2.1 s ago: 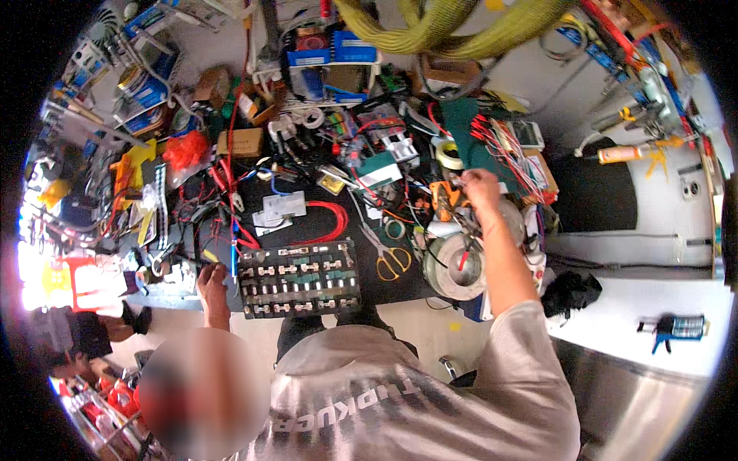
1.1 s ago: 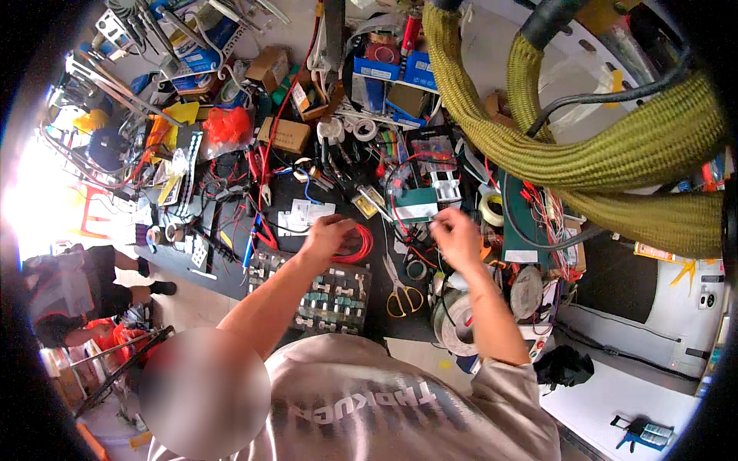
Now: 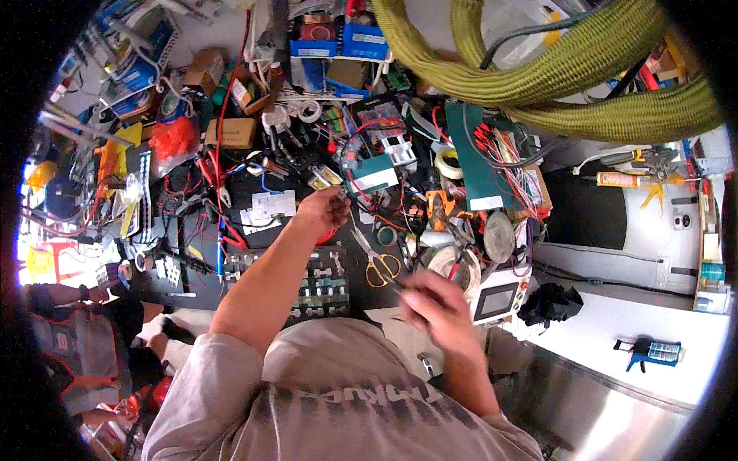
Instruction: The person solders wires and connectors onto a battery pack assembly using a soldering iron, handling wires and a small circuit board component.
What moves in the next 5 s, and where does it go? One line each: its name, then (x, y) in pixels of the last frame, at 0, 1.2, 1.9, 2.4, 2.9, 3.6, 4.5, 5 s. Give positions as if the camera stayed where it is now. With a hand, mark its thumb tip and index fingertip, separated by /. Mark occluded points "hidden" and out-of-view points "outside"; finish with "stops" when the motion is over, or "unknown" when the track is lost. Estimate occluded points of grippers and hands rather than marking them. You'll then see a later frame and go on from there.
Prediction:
clear-handled soldering iron: (329, 176) (329, 176) (350, 193) (336, 259) (329, 273) (331, 251) (340, 243) (309, 220)
left hand: (336, 187)/(339, 195) (346, 184)/(350, 193) (311, 246)/(318, 250) (341, 239)/(356, 259) (344, 262)/(359, 286) (256, 254)/(253, 246) (221, 229)/(219, 233) (238, 241)/(239, 241)
right hand: (408, 297)/(405, 297) (361, 203)/(364, 201) (369, 206)/(376, 205) (403, 285)/(405, 277) (359, 270)/(345, 241) (346, 240)/(334, 228) (350, 238)/(340, 221) (301, 221)/(298, 213)

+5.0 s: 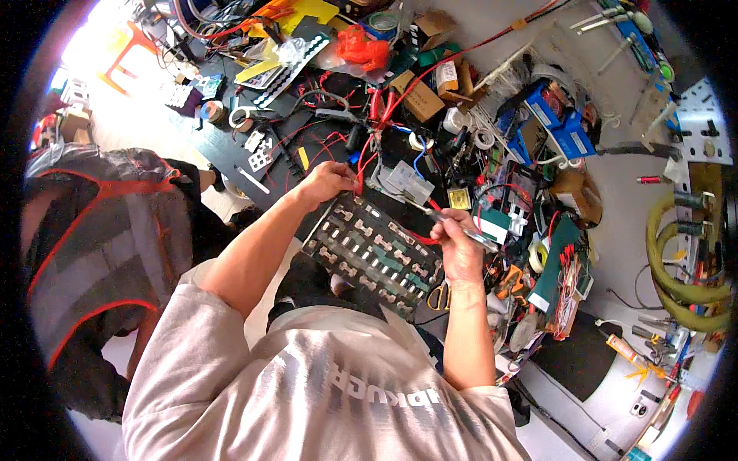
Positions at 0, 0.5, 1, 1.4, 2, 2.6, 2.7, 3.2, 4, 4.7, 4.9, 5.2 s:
clear-handled soldering iron: (461, 228) (424, 209) (421, 213) (419, 213) (417, 216) (415, 219) (415, 219) (415, 221) (419, 221) (414, 231) stops
right hand: (450, 222)/(447, 213) (411, 211)/(408, 201) (406, 216)/(404, 203) (404, 215)/(402, 203) (401, 221)/(398, 208) (398, 222)/(395, 213) (398, 222)/(394, 212) (397, 223)/(394, 213) (404, 219)/(401, 208) (398, 229)/(395, 216) stops

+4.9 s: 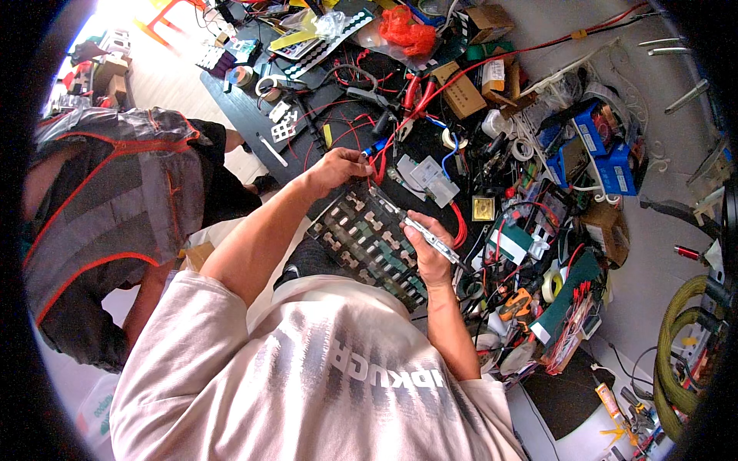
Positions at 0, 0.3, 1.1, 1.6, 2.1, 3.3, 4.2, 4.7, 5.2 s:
clear-handled soldering iron: (427, 234) (425, 235) (411, 247) (393, 253) (384, 254) (379, 257) stops
left hand: (373, 169)/(370, 173) (374, 168)/(370, 172) (372, 168)/(369, 172) (355, 160)/(356, 167) (295, 195)/(298, 199) (289, 215)/(295, 198) stops
right hand: (409, 228)/(410, 215) (408, 230)/(409, 216) (395, 236)/(401, 222) (380, 236)/(390, 225) (373, 235)/(385, 226) (372, 236)/(384, 228) (366, 232)/(378, 227) stops

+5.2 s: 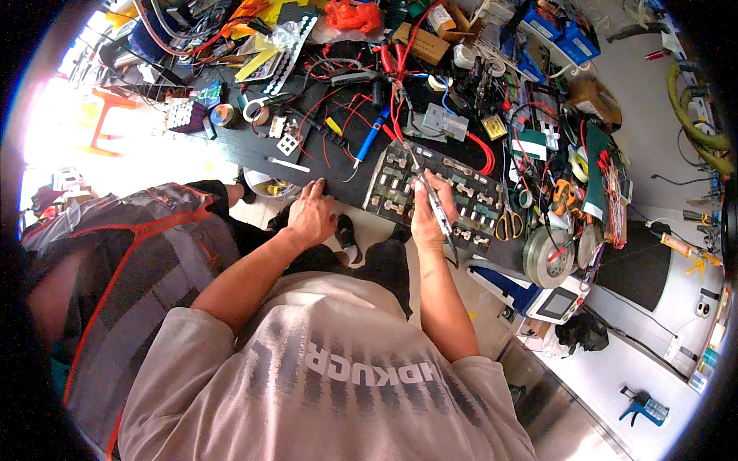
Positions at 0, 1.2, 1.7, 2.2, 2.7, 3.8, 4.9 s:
clear-handled soldering iron: (435, 203) (429, 208) (431, 208) (434, 209) (438, 206) (437, 206) (495, 193)
short thin red wire: hidden (393, 135) (394, 139) (394, 141) (392, 141) (398, 126) (423, 106)
left hand: (334, 217)/(330, 200) (388, 123)/(389, 122) (388, 135)/(385, 129) (389, 133)/(390, 125) (387, 134)/(385, 128) (396, 121)/(396, 115) (405, 94)/(411, 99)
right hand: (419, 185)/(425, 176) (414, 189)/(421, 179) (414, 189)/(422, 179) (416, 189)/(423, 178) (420, 187)/(426, 176) (419, 188)/(425, 176) (485, 190)/(491, 171)

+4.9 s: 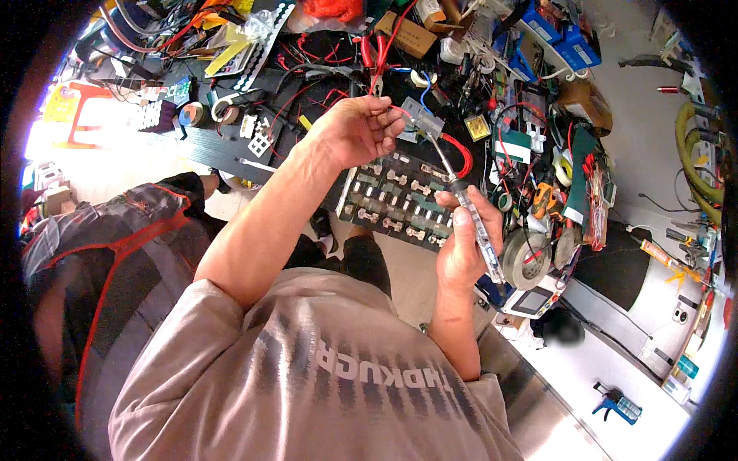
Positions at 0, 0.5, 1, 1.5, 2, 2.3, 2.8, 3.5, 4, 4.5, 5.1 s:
clear-handled soldering iron: (472, 216) (464, 212) (459, 210) (458, 211) (457, 211) (457, 214) (457, 216) (483, 234) (476, 251) (458, 255) (446, 239)
short thin red wire: (401, 112) (399, 117) (398, 115) (398, 115) (397, 118) (397, 119) (398, 121) (380, 141) (344, 157) (360, 168) (365, 172)
left hand: (382, 99)/(389, 104) (381, 105)/(386, 109) (383, 106)/(387, 109) (383, 106)/(387, 110) (382, 109)/(387, 115) (383, 111)/(388, 116) (384, 110)/(389, 115) (366, 129)/(369, 131) (340, 154)/(344, 153) (355, 163)/(359, 165) (363, 165)/(370, 164)
right hand: (462, 212)/(469, 192) (447, 203)/(458, 182) (439, 202)/(448, 180) (439, 202)/(447, 180) (437, 202)/(446, 181) (437, 204)/(446, 183) (439, 205)/(447, 186) (480, 226)/(473, 208) (481, 248)/(470, 232) (450, 244)/(444, 231) (429, 226)/(423, 217)

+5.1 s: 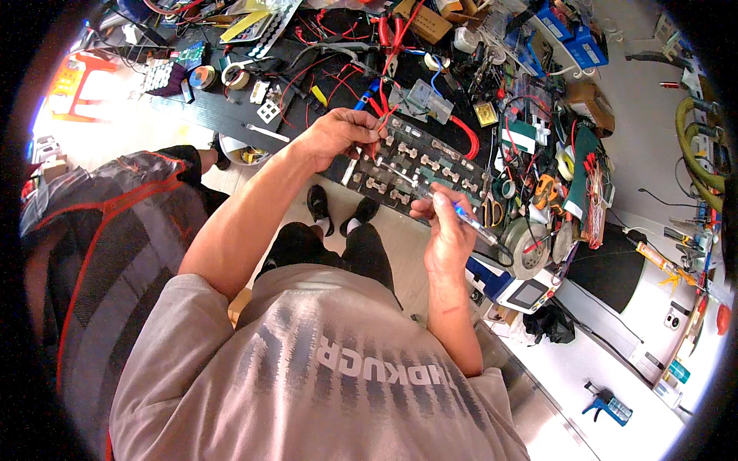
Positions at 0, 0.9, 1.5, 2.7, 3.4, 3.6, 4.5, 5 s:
clear-handled soldering iron: (458, 211) (441, 208) (436, 206) (507, 266) (547, 219) (541, 205) (537, 210) (535, 196)
short thin red wire: (378, 141) (370, 137) (366, 135) (437, 55) hidden hidden hidden hidden
left hand: (378, 133)/(383, 134) (371, 127)/(378, 129) (370, 125)/(376, 126) (434, 41)/(435, 44) (364, 134)/(358, 132) (379, 175)/(380, 167) (390, 177)/(390, 167) (371, 123)/(355, 127)
right hand: (442, 197)/(435, 188) (424, 194)/(421, 183) (418, 195)/(417, 182) (503, 257)/(503, 245) (545, 215)/(540, 203) (537, 197)/(531, 186) (533, 204)/(527, 193) (537, 196)/(532, 185)

